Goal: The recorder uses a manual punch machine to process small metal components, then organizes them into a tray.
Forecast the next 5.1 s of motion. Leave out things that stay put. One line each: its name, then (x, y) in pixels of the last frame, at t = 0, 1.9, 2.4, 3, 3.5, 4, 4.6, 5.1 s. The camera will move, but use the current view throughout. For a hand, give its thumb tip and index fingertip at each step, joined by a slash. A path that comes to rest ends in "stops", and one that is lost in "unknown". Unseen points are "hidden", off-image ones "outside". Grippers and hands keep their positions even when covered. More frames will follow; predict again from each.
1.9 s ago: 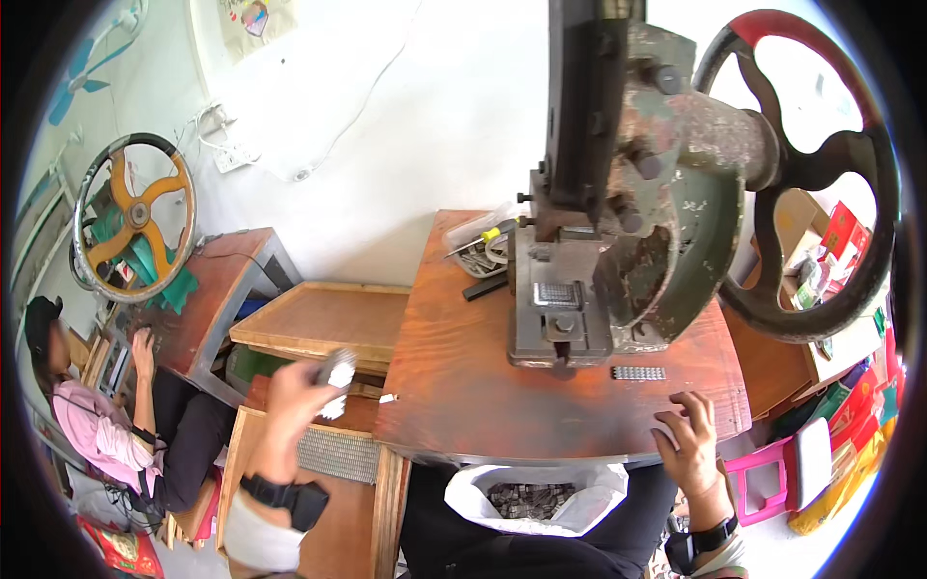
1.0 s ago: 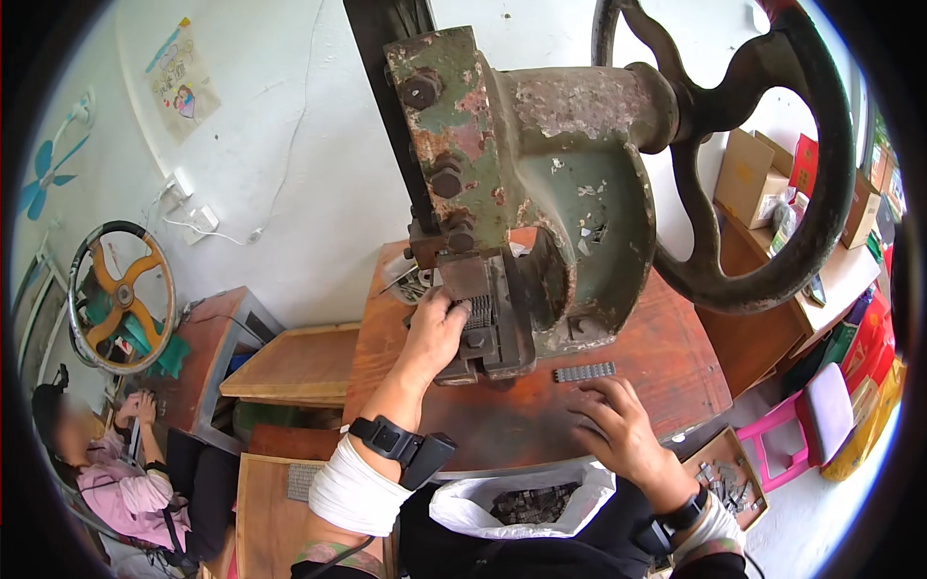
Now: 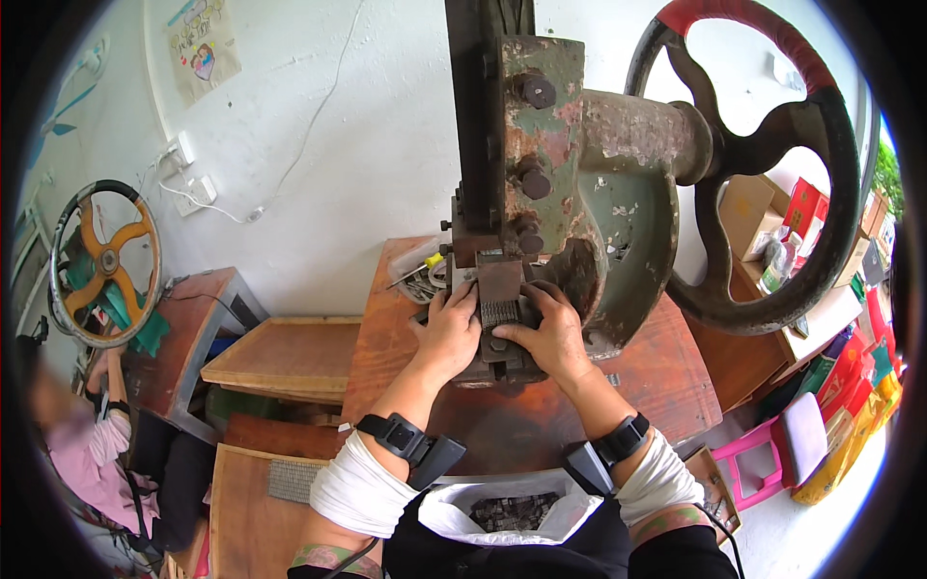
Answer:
black and red press handwheel: (742, 153) (731, 156) (726, 159) (718, 164) stops
bunch of metal link strips: (500, 311) (503, 315) (474, 298) (407, 416) (471, 434) (477, 425) (450, 501) hidden
left hand: (475, 313)/(481, 288) (479, 316)/(485, 291) (499, 322)/(472, 303) (423, 429)/(400, 407) (482, 457)/(436, 400) (486, 429)/(466, 419) (456, 498)/(447, 494) (284, 482)/(265, 474)
right hand: (494, 332)/(521, 284) (839, 184)/(837, 188) unknown

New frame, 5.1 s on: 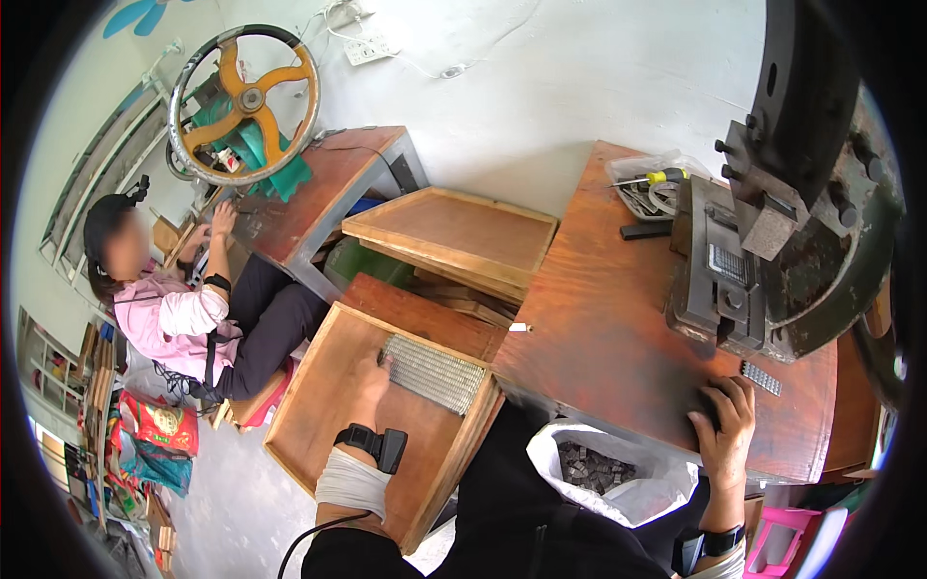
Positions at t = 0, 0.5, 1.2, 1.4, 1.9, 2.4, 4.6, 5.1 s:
bunch of metal link strips: (397, 359) (391, 357) (391, 351) (389, 345) (573, 281) (713, 260) (708, 275) (694, 232)
left hand: (392, 362)/(374, 348) (397, 362)/(386, 346) (393, 370)/(387, 351) (391, 358)/(385, 346) (576, 297)/(563, 278) (729, 245)/(719, 227) (693, 260)/(709, 237) (725, 263)/(705, 237)

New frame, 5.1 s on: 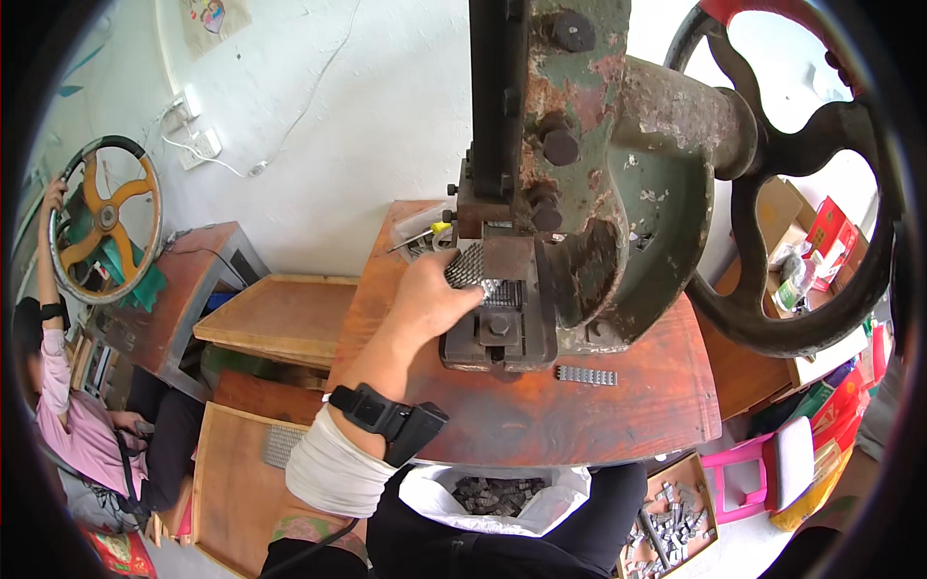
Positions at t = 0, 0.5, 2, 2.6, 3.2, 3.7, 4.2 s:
bunch of metal link strips: (468, 269) (389, 367) hidden hidden hidden hidden hidden
bunch of metal link strips: hidden hidden (284, 447) (283, 443) (273, 436) (281, 406) (494, 287)
left hand: (499, 290)/(480, 270) (412, 376)/(398, 361) (274, 447)/(252, 439) (286, 449)/(276, 435) (280, 451)/(266, 439) (289, 414)/(288, 405) (502, 290)/(475, 276)

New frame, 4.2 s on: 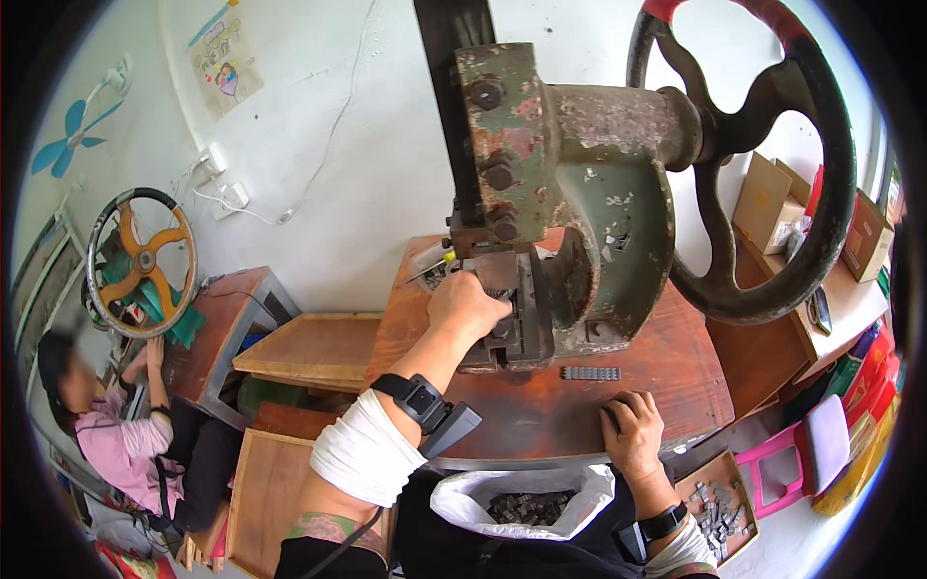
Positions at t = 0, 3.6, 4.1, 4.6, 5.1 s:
bunch of metal link strips: (500, 303) (427, 390) (489, 418) (428, 439) hidden
left hand: (506, 304)/(483, 295) (439, 402)/(416, 388) (504, 433)/(472, 399) (387, 407)/(441, 421) (357, 465)/(352, 467)
right hand: (607, 413)/(610, 406) (822, 304)/(809, 285) (583, 431)/(585, 419) stops

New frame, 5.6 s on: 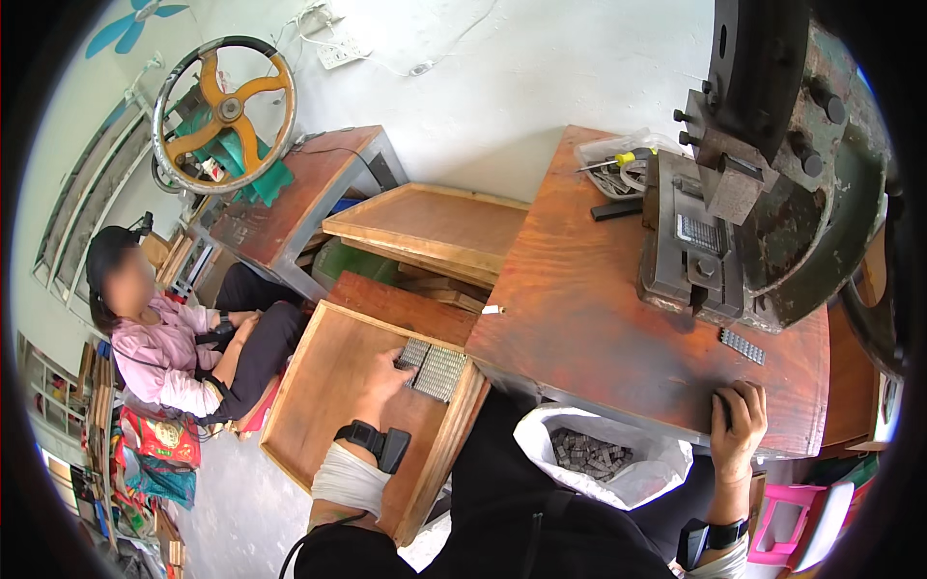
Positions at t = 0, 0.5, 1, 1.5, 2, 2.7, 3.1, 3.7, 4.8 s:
bunch of metal link strips: (411, 359) (410, 355) (713, 233) (745, 237) (734, 231) (730, 228) (732, 231) (716, 228) (725, 229)
left hand: (417, 368)/(407, 348) (411, 364)/(405, 355) (642, 248)/(614, 234) (684, 213)/(685, 201) (665, 233)/(681, 197) (663, 234)/(677, 198) (661, 233)/(676, 201) (663, 240)/(670, 200) (702, 272)/(677, 202)
right hand: (722, 399)/(727, 392) (723, 400)/(729, 393) (710, 400)/(717, 394) (708, 404)/(716, 397) (701, 256)/(725, 231) stops

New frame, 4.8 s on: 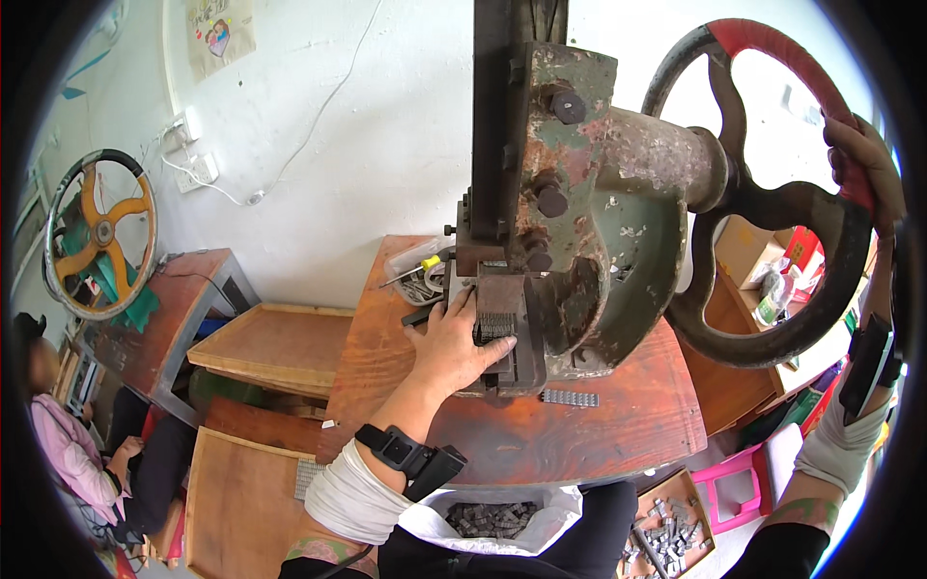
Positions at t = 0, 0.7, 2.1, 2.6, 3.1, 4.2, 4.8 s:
bunch of metal link strips: (497, 324) (497, 326) (448, 322) (469, 430) (428, 489) hidden hidden
left hand: (512, 350)/(481, 294) (476, 325)/(487, 292) (446, 334)/(427, 328) (477, 444)/(450, 417) (406, 460)/(453, 475) (318, 481)/(306, 466) (311, 484)/(302, 472)

